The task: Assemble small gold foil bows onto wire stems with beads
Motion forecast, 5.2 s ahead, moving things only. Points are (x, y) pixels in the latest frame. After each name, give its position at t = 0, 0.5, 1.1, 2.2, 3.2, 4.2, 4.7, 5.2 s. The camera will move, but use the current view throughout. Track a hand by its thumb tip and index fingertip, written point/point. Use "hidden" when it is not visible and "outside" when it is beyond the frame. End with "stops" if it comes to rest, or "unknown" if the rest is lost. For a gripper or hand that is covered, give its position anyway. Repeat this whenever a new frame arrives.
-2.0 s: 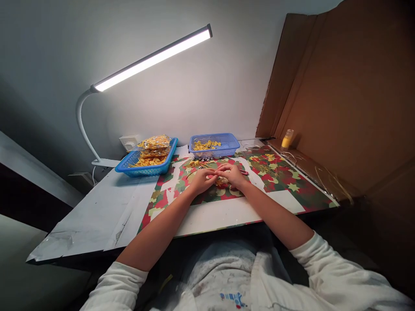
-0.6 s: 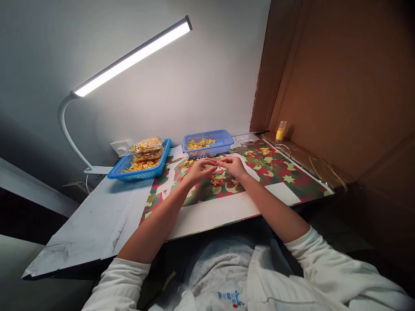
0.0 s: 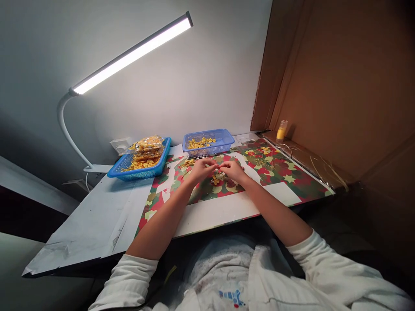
left hand: (220, 165)/(217, 169) (216, 164)/(216, 168) (212, 157)/(212, 160) (213, 154)/(213, 158) (214, 150)/(214, 154) (216, 149)/(214, 153) (216, 149)/(216, 153) (220, 146)/(216, 150)
right hand: (220, 168)/(219, 171) (216, 173)/(216, 177) (216, 178)/(217, 180) stops

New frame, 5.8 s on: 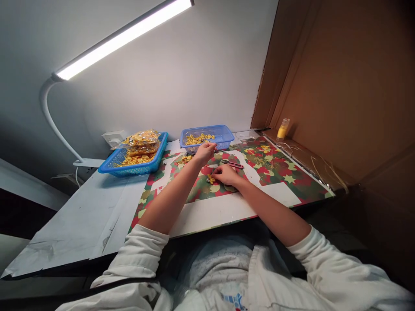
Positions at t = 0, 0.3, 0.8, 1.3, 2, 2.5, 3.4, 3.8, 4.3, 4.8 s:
gold foil bow and bead cluster: (211, 179) (211, 179) (211, 179) (210, 180) (210, 180) (208, 174) (199, 181) (197, 185) (200, 174) (203, 162)
left hand: (220, 143)/(214, 148) (219, 144)/(215, 147) (217, 143)/(212, 146) (216, 142)/(211, 145) (190, 159)/(187, 162) (171, 165)/(168, 170) (202, 146)/(196, 152) (204, 148)/(198, 154) (212, 190)/(207, 191) (202, 160)/(200, 163)
right hand: (210, 176)/(212, 179) (211, 176)/(213, 180) (212, 176)/(213, 180) (212, 177)/(211, 180) (215, 176)/(217, 176) (213, 164)/(215, 166) (209, 165)/(208, 161) (199, 188)/(198, 179) (210, 174)/(207, 177) (192, 149)/(191, 152)

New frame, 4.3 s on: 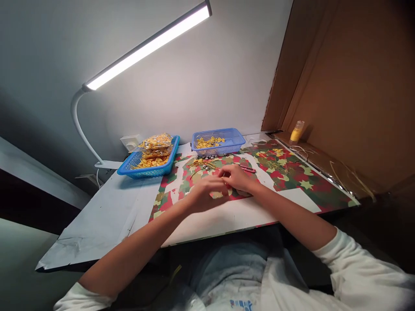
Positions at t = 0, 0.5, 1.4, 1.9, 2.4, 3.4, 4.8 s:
gold foil bow and bead cluster: (214, 177) (217, 166) (216, 170) (217, 170) (218, 170) (218, 170) (220, 173)
left hand: (227, 194)/(222, 194) (216, 163)/(214, 166) (216, 170)/(217, 170) (214, 172)/(215, 171) (214, 174)/(215, 170) (214, 173)/(215, 175) (218, 173)/(217, 171)
right hand: (222, 178)/(220, 180) (208, 153)/(206, 155) (219, 173)/(222, 174) (222, 171)/(219, 170) (218, 174)/(220, 167) (220, 173)/(220, 175) (221, 175)/(223, 176)

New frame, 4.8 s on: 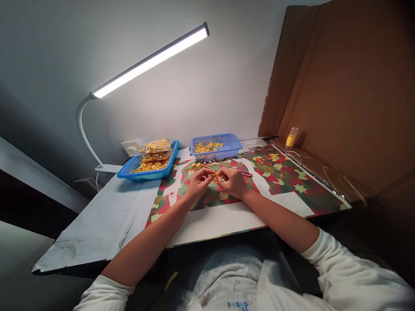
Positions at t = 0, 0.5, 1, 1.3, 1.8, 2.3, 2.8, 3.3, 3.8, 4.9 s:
red-handled thread snips: (245, 174) (245, 174) (245, 174) (245, 174) (245, 174) (245, 174) (245, 174) (245, 174) (235, 174) (225, 174)
right hand: (218, 179)/(220, 180) (219, 177)/(220, 182) (217, 179)/(221, 184) (218, 176)/(222, 181) (219, 174)/(222, 179) (221, 179)/(220, 180) (220, 177)/(221, 182) (222, 177)/(224, 181) (236, 175)/(241, 177) (223, 177)/(228, 175)

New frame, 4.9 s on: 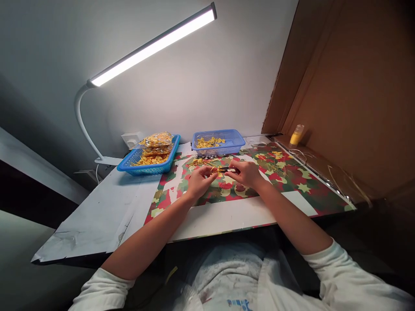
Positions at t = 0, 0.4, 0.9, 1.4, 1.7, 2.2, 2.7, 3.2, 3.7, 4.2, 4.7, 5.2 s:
gold foil bow and bead cluster: (215, 171) (217, 172) (217, 172) (217, 172) (217, 172) (217, 170) (220, 171) (220, 173) (219, 172) (222, 173) stops
red-handled thread snips: (228, 170) (227, 171) (228, 172) (227, 172) (228, 172) (237, 160) (234, 170) (235, 170) (235, 171) (235, 171) (235, 160) (230, 170)
right hand: (225, 173)/(230, 171) (224, 174)/(229, 172) (224, 174)/(228, 173) (223, 175)/(228, 174) (223, 175)/(229, 175) (233, 164)/(236, 163) (235, 172)/(236, 171) (222, 175)/(224, 168) (223, 174)/(225, 174) (234, 173)/(239, 170) (236, 163)/(237, 165) (228, 168)/(239, 174)

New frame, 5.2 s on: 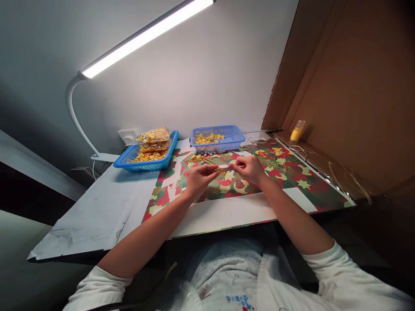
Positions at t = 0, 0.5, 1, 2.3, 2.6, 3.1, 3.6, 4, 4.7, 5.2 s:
red-handled thread snips: (230, 167) (230, 166) (230, 167) (238, 156) (239, 159) (236, 157) (229, 168) (229, 169) (230, 166) (229, 169)
left hand: (221, 173)/(219, 168) (221, 173)/(219, 168) (222, 173)/(220, 169) (216, 166)/(218, 169) (219, 168)/(220, 175) (221, 171)/(219, 173) (219, 170)/(217, 172) (220, 171)/(217, 172) (216, 166)/(216, 170) (219, 169)/(217, 168)
right hand: (227, 164)/(239, 171) (228, 163)/(239, 172) (228, 164)/(240, 172) (223, 163)/(233, 165) (224, 169)/(238, 168) (235, 159)/(240, 168) (225, 168)/(236, 176) (224, 169)/(237, 177) (228, 164)/(240, 173) (225, 172)/(239, 174)

